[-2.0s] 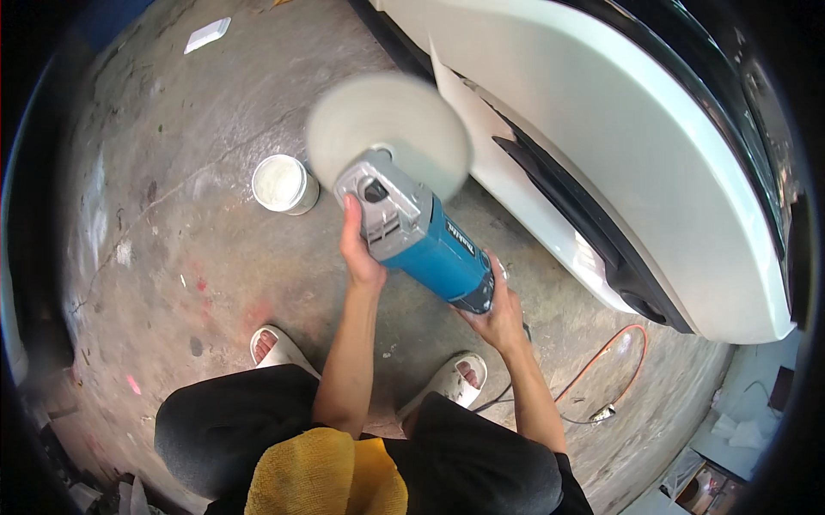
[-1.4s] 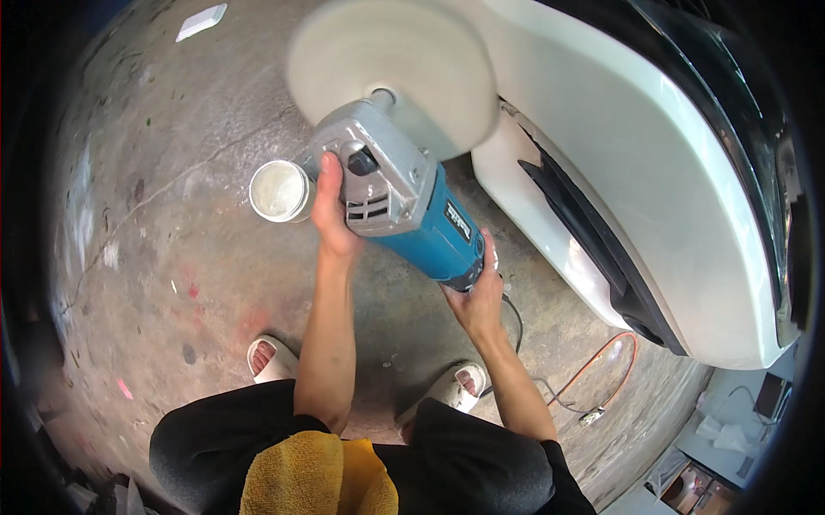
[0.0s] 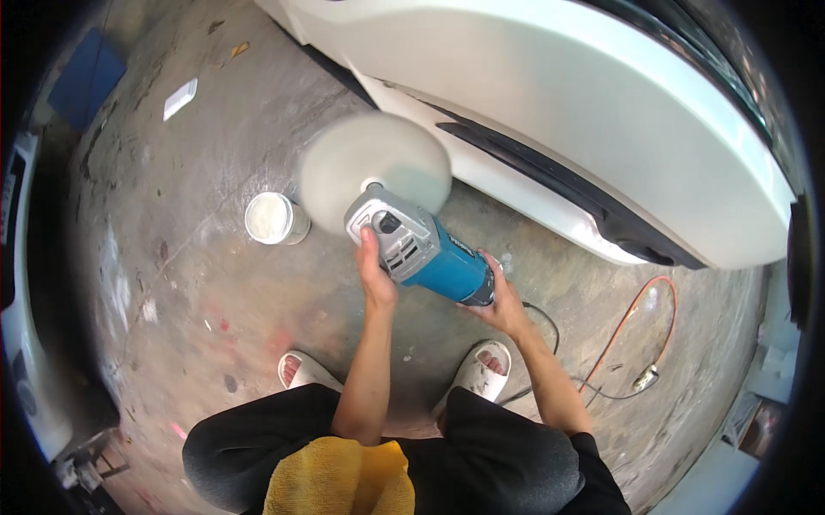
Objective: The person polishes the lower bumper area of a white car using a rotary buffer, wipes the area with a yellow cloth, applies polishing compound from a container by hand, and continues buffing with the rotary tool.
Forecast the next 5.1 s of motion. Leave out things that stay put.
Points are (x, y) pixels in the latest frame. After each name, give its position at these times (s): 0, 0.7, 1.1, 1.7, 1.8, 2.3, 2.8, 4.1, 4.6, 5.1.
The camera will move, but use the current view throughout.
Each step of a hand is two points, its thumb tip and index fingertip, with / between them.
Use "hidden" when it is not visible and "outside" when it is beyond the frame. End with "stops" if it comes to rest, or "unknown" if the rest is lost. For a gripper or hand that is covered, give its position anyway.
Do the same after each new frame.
blue rotary buffer with wool pad: (402, 238) (410, 248) (486, 295) (459, 268) (466, 266) (529, 294) (477, 279) (537, 322) (443, 280) (562, 334)
left hand: (358, 229)/(378, 209) (367, 244)/(385, 222) (458, 286)/(471, 277) (434, 251)/(450, 242) (444, 251)/(459, 241) (523, 279)/(526, 275) (455, 262)/(472, 256) (534, 315)/(533, 305) (414, 262)/(428, 247) (570, 326)/(567, 315)
right hand: (462, 305)/(484, 249) (473, 318)/(493, 261) (526, 397)/(557, 332) (508, 382)/(534, 314) (521, 383)/(538, 319) (575, 406)/(577, 360) (532, 398)/(549, 330) (526, 404)/(560, 368) (488, 361)/(514, 313) (538, 417)/(572, 383)

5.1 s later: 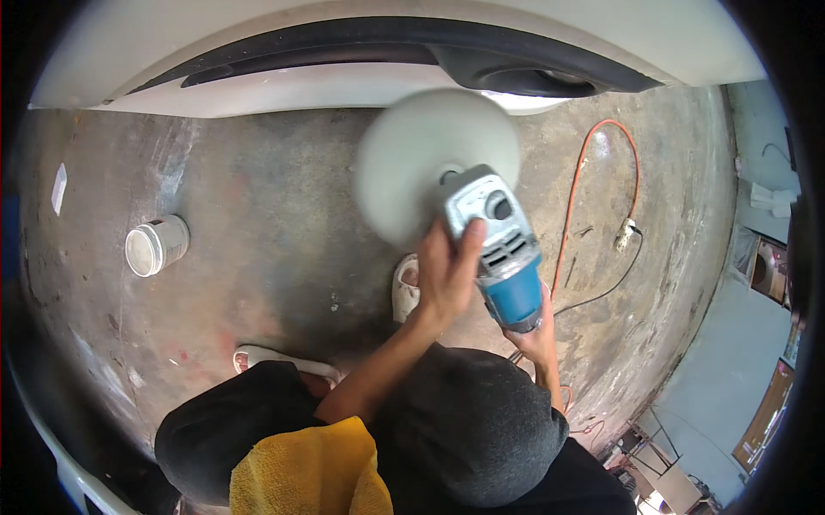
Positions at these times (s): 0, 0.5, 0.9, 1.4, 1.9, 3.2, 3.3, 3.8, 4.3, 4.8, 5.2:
blue rotary buffer with wool pad: (485, 225) (500, 223) (366, 230) (278, 210) (234, 201) (213, 201) (209, 205) (204, 204) (201, 205) (213, 212) (217, 198)
left hand: (474, 222)/(473, 205) (502, 220)/(492, 200) (319, 226)/(344, 203) (227, 228)/(245, 195) (189, 230)/(201, 193) (169, 238)/(179, 196) (166, 240)/(177, 199) (159, 242)/(170, 198) (144, 240)/(166, 194) (143, 236)/(172, 189) (131, 229)/(167, 174)
right hand: (501, 325)/(529, 275) (502, 328)/(531, 280) (444, 298)/(461, 239) (403, 262)/(392, 198) (353, 225)/(334, 165) (334, 212)/(316, 152) (334, 212)/(312, 154) (328, 238)/(312, 157) (348, 250)/(331, 169) (385, 302)/(384, 192) (416, 312)/(431, 199)

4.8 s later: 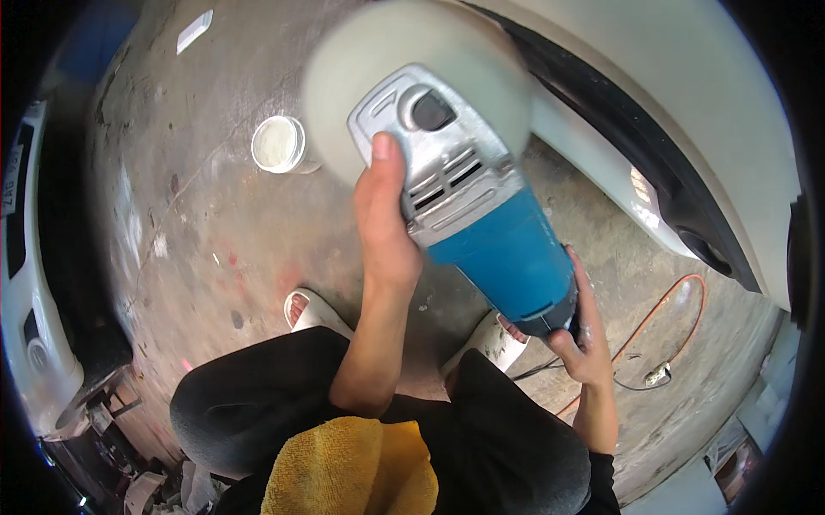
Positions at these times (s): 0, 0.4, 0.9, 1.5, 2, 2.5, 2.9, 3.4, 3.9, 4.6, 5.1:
blue rotary buffer with wool pad: (449, 174) (475, 170) (454, 156) (424, 166) (457, 217) (494, 228) (539, 257) (497, 217) (482, 215) (524, 256) (535, 279)
left hand: (370, 141)/(409, 117) (399, 129)/(440, 105) (379, 124)/(416, 104) (385, 150)/(404, 133) (410, 204)/(437, 188) (461, 191)/(490, 189) (518, 229)/(536, 236) (457, 184)/(486, 173) (440, 188)/(472, 175) (523, 234)/(531, 227) (522, 261)/(528, 244)
right hand: (550, 344)/(569, 252) (583, 365)/(597, 280) (569, 348)/(586, 258) (468, 289)/(511, 215) (507, 334)/(552, 265) (541, 369)/(566, 309) (565, 398)/(585, 340) (533, 369)/(575, 288) (526, 359)/(569, 279) (522, 382)/(580, 329) (542, 374)/(583, 331)

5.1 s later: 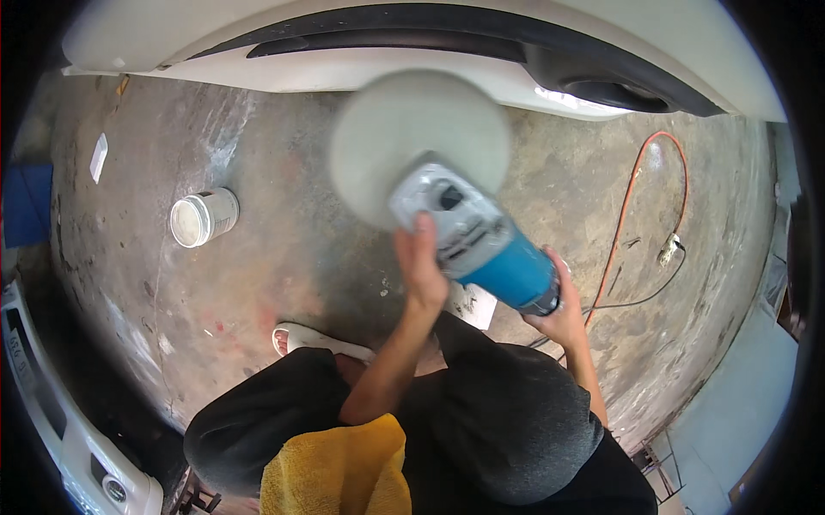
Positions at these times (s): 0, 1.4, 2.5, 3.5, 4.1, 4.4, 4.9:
blue rotary buffer with wool pad: (456, 221) (480, 209) (516, 213) (608, 228) (523, 218) (401, 201) (297, 268)
left hand: (413, 216)/(426, 192) (399, 205)/(441, 181) (504, 214)/(502, 200) (619, 216)/(604, 208) (521, 208)/(521, 199) (355, 200)/(378, 177) (234, 317)/(245, 267)
right hand: (523, 309)/(546, 248) (548, 282)/(570, 233) (531, 316)/(559, 266) (599, 352)/(634, 303) (553, 330)/(587, 277) (494, 295)/(509, 231) (375, 284)/(359, 278)

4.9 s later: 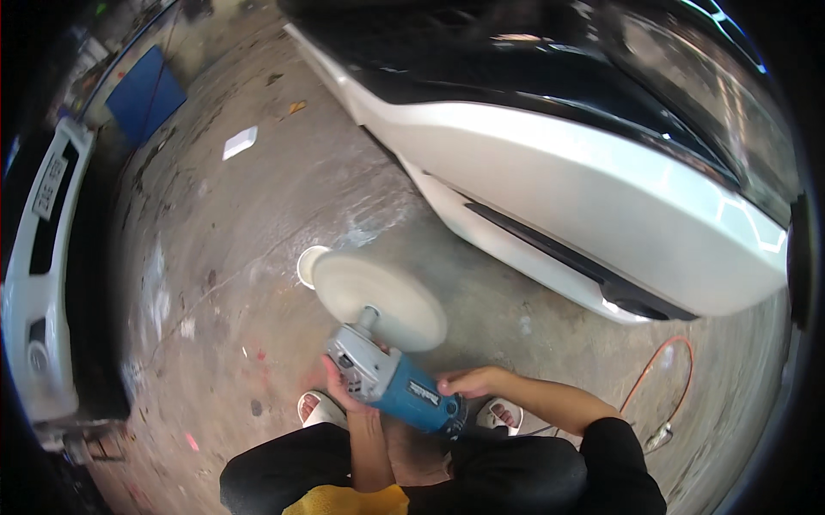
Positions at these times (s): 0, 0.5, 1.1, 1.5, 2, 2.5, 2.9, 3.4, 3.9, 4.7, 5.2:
blue rotary buffer with wool pad: (384, 354) (428, 338) (446, 350) (453, 351) (455, 344) stops
yellow microfiber cloth: (348, 502) (348, 502) (295, 449) (238, 421) (276, 320) (255, 204) (568, 204) (713, 243) (722, 276) (654, 233) (708, 245)
left hand: (321, 359)/(351, 331) (316, 340)/(331, 336) (171, 346)/(190, 336) (122, 369)/(128, 374) (226, 280)/(237, 270) (256, 157)/(259, 126) (322, 293)/(323, 277) (280, 302)/(280, 288) (251, 291)/(254, 278) unknown
right hand: (439, 391)/(417, 385) (436, 382)/(443, 347) (469, 374)/(477, 339) (487, 375)/(504, 338) (227, 314)/(255, 245) (202, 269)/(255, 211) (541, 196)/(607, 186) (718, 207)/(742, 229) (740, 261)/(744, 277) (651, 208)/(707, 230) (755, 231)/(767, 237)

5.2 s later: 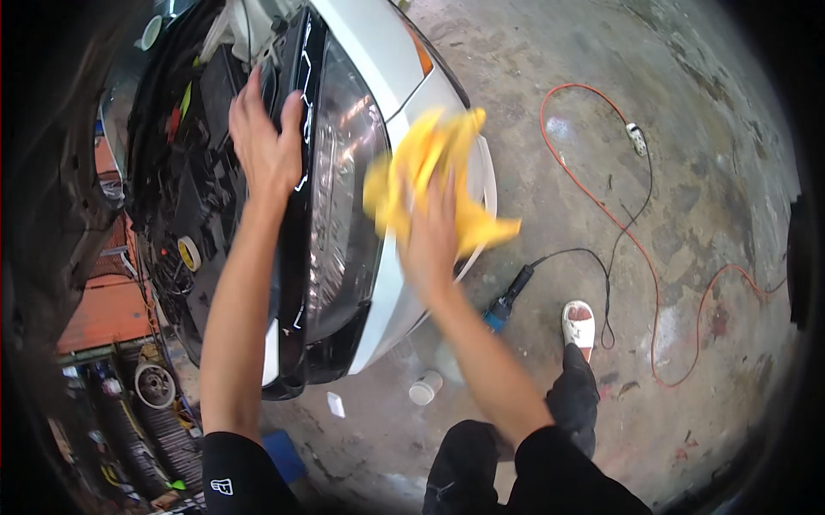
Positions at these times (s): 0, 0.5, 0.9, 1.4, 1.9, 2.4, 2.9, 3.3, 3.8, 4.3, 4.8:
yellow microfiber cloth: (432, 180) (438, 167) (462, 102) (441, 312) (596, 443) (700, 454) (729, 459) hidden (729, 450) (652, 495) outside
left hand: (302, 95)/(264, 66) (300, 109)/(279, 88) (280, 121)/(259, 104) (303, 117)/(280, 99) unknown
right hand: (400, 214)/(407, 179) (409, 204)/(431, 156) (436, 114)/(448, 107) (427, 351)/(435, 331) (617, 446)/(622, 429) (690, 456)/(689, 448) unknown

